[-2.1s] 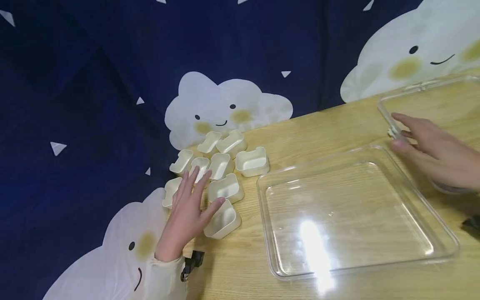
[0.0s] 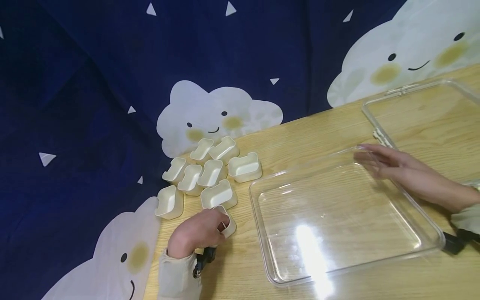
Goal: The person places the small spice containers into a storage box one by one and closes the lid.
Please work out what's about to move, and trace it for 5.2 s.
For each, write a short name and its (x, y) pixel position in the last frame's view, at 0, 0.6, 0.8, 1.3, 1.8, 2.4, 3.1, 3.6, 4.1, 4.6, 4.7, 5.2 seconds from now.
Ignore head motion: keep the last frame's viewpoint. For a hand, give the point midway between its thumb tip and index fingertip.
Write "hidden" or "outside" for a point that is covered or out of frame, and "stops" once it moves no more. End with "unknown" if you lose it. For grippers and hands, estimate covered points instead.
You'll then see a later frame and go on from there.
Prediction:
small cream spice container: (223, 223) (228, 222) (229, 220) (230, 216) (234, 205) (234, 192) (267, 179) (282, 191) (282, 205) (286, 218) (286, 219) (289, 224)
left hand: (218, 234) (225, 233) (224, 230) (228, 224) (234, 215) (235, 203) (270, 194) (280, 206) (283, 221) (286, 232) (285, 233) (289, 239)

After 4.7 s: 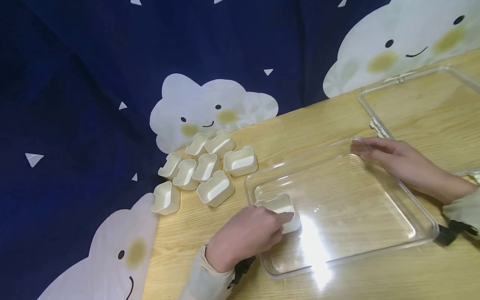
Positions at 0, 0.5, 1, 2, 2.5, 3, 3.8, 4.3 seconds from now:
small cream spice container: (280, 213) (283, 218) (288, 227) (288, 231) (287, 231) (288, 231) (283, 233) (283, 233)
clear plastic storage box: (336, 208) (337, 206) (337, 200) (336, 196) stops
left hand: (280, 227) (283, 234) (292, 247) (291, 251) (288, 249) (295, 242) (247, 190) (232, 184)
right hand: (360, 147) (362, 145) (364, 143) stops

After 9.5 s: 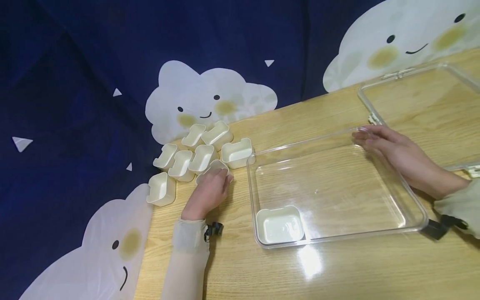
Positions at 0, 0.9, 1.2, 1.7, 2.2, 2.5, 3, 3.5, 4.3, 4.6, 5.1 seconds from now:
small cream spice container: (215, 170) (217, 171) (217, 173) (218, 175) (218, 175) (220, 177) (224, 171) (226, 165) (242, 165) (252, 162) (266, 159)
left hand: (231, 181) (226, 185) (225, 187) (222, 188) (223, 186) (225, 185) (230, 178) (233, 174) (247, 177) (257, 175) (270, 174)

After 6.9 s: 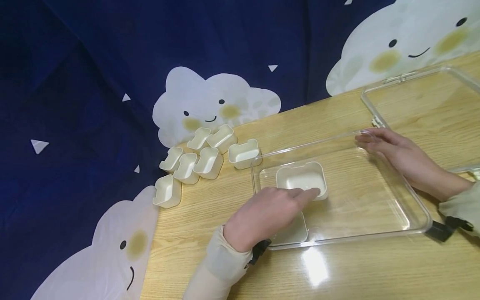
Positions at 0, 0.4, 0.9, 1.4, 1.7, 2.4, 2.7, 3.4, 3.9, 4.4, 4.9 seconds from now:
small cream spice container: (301, 181) (305, 180) (310, 190) (320, 202) (327, 209) (330, 215) stops
left hand: (305, 197) (307, 195) (315, 203) (329, 219) (335, 227) (332, 234) (335, 235) (335, 242) (331, 244) (334, 242) (337, 240)

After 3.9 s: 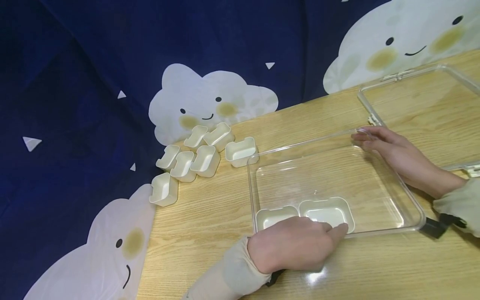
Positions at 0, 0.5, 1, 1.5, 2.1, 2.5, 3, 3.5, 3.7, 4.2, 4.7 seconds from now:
left hand: (327, 242) (330, 240) (332, 237) (332, 231) (326, 222) (316, 209) (299, 192) (280, 177) (268, 170) (256, 161) (249, 158)

